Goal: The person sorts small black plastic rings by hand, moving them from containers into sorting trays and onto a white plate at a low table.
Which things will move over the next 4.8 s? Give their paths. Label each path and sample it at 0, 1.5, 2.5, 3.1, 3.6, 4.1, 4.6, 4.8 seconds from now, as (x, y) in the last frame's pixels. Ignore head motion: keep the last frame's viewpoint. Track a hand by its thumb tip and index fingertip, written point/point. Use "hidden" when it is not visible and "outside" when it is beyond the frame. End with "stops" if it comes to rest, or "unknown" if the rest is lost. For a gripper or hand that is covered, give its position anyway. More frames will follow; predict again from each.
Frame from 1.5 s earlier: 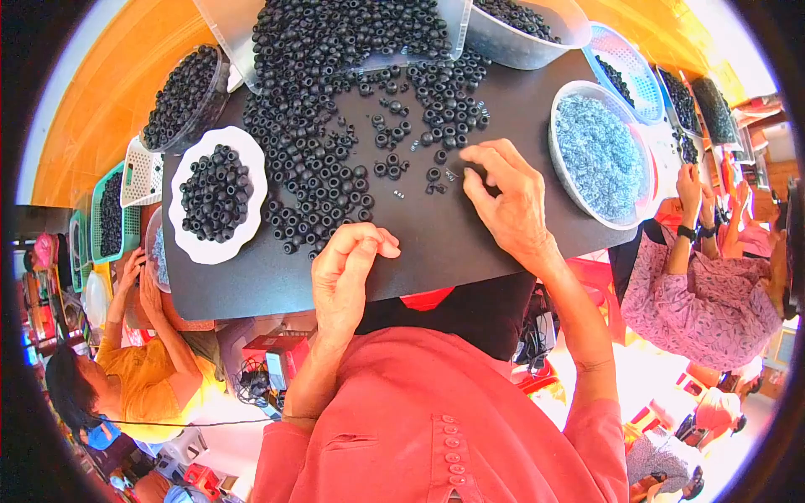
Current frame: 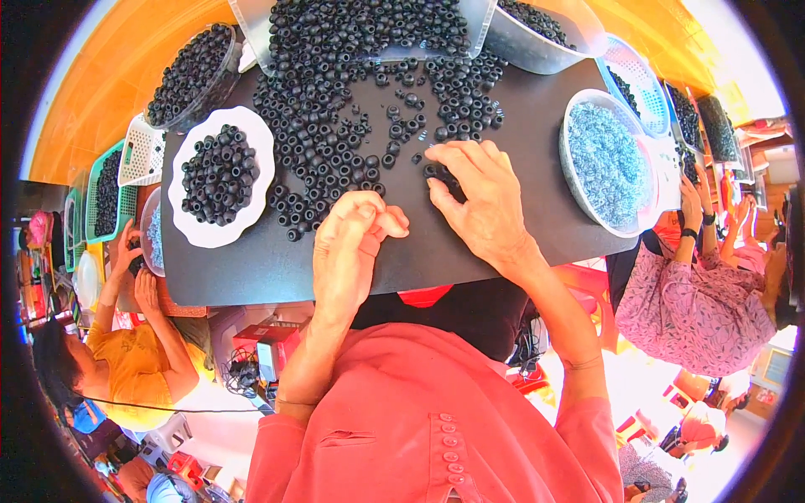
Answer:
black plastic ring bead: (431, 171) (403, 197) hidden (408, 197) (404, 208) (408, 212) (404, 208) (403, 206)
left hand: (365, 209)/(382, 208) (386, 213)/(397, 207) (387, 218)/(398, 213) (400, 206)/(402, 185) (403, 217)/(409, 198) (405, 218)/(413, 205) (401, 214)/(410, 204) (400, 211)/(408, 201)
right hand: (445, 176)/(439, 157) (419, 198)/(413, 184) (423, 160)/(410, 144) (412, 209)/(413, 190) (424, 213)/(425, 202) (431, 145)/(421, 135) (437, 162)/(429, 148) (442, 155)/(431, 147)

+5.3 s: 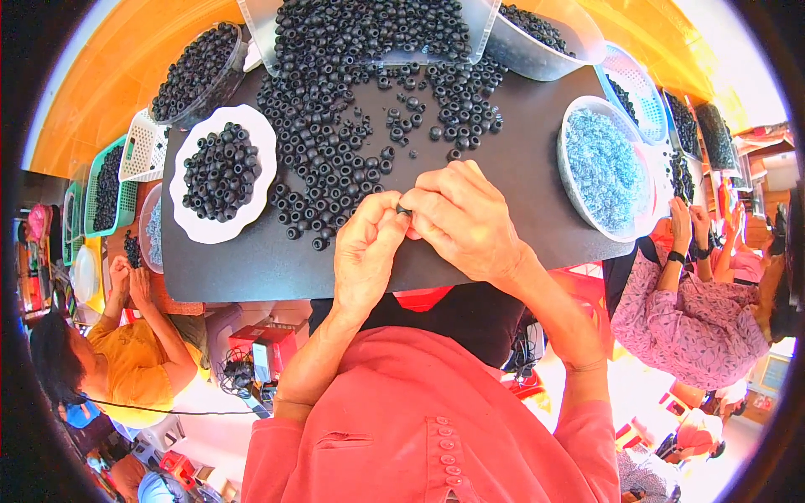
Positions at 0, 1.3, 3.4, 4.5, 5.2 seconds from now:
black plastic ring bead: (404, 209) (401, 207) (419, 204) (418, 204) (426, 208)
left hand: (401, 215)/(411, 202) (395, 213)/(410, 207) (407, 212)/(428, 197) (406, 212)/(422, 195) (419, 212)/(429, 204)
right hand: (422, 212)/(414, 201) (407, 147)/(399, 141) (424, 222)/(418, 189) (428, 213)/(420, 184) (437, 209)/(439, 198)

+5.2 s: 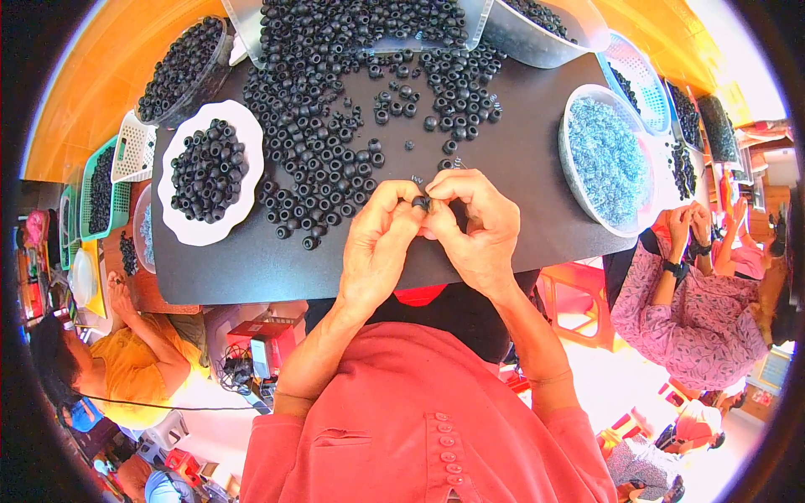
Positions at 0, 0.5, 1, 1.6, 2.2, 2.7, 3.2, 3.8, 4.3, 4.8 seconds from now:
black plastic ring bead: (381, 117) (381, 117) (381, 117) (381, 117) (381, 117) (381, 117) (381, 117) (381, 117) (412, 170) (419, 215)
left hand: (414, 207)/(424, 199) (413, 213)/(419, 204) (408, 207)/(420, 194) (401, 209)/(418, 195) (406, 202)/(423, 194) (393, 196)/(412, 188) (408, 204)/(427, 201) (416, 213)/(431, 210) (402, 199)/(413, 186) (414, 223)/(424, 213)
right hand: (432, 203)/(435, 192) (430, 203)/(428, 191) (422, 212)/(416, 187) (417, 216)/(411, 188) (419, 206)/(418, 176) (426, 205)/(428, 180) (564, 1)/(574, 25) (399, 102)/(387, 90) (420, 177)/(411, 158) (479, 185)/(473, 172)

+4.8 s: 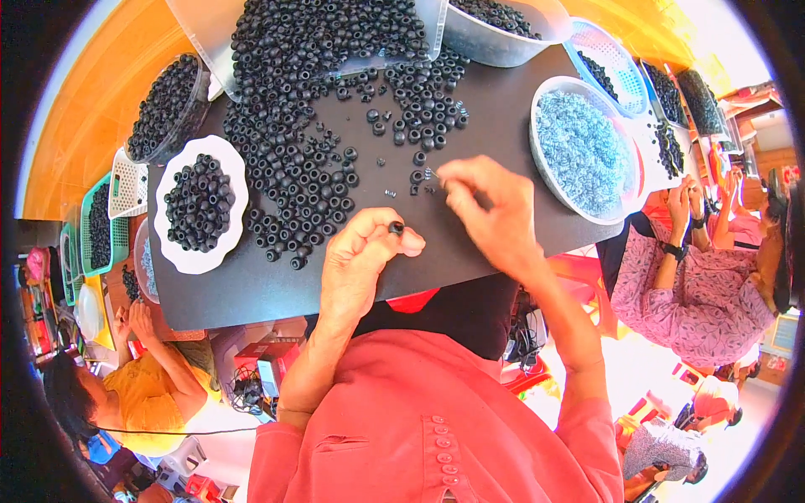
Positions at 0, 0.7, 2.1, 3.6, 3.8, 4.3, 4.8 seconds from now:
right hand: (452, 193)/(444, 181) (431, 191)/(424, 183) (410, 224)/(412, 216) (410, 225)/(400, 217) (416, 216)/(399, 215) (414, 220)/(405, 212) (404, 235)/(391, 202)

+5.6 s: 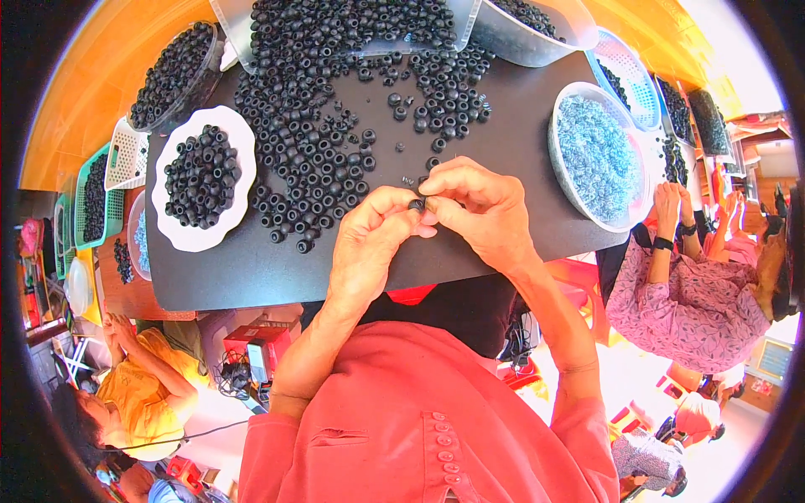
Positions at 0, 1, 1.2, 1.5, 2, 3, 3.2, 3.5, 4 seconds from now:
black plastic ring bead: (418, 205) (415, 206) (413, 206) (411, 203) (409, 208) (570, 21) hidden hidden hidden
black plastic ring bead: (400, 113) (400, 113) (400, 113) (400, 113) (400, 113) (400, 113) (400, 113) (401, 113) (402, 176)
left hand: (411, 212)/(423, 201) (412, 212)/(422, 203) (411, 211)/(421, 202) (399, 211)/(411, 200) (403, 214)/(417, 202) (397, 214)/(419, 214) (403, 214)/(420, 216) (406, 214)/(424, 217) (390, 202)/(400, 184)
right hand: (431, 207)/(425, 192) (431, 203)/(417, 197) (428, 205)/(414, 193) (421, 221)/(407, 192) (411, 221)/(401, 194) (556, 28)/(564, 28) (521, 17)/(530, 5) (417, 123)/(409, 104) (410, 183)/(403, 166)

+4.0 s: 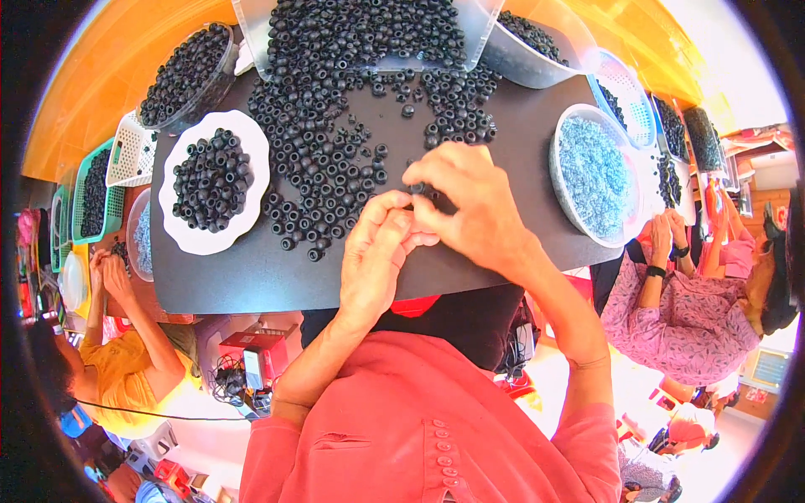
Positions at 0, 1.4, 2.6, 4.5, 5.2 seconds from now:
black plastic ring bead: (416, 190) (416, 225) stops
left hand: (402, 214)/(411, 197) (412, 236)/(417, 219) (414, 235)/(421, 216) (416, 234)/(421, 224) (406, 230)/(421, 217)
right hand: (422, 197)/(417, 180) (427, 223)/(426, 216) (424, 228)/(417, 216) (434, 223)/(424, 216) (421, 235)/(412, 213)

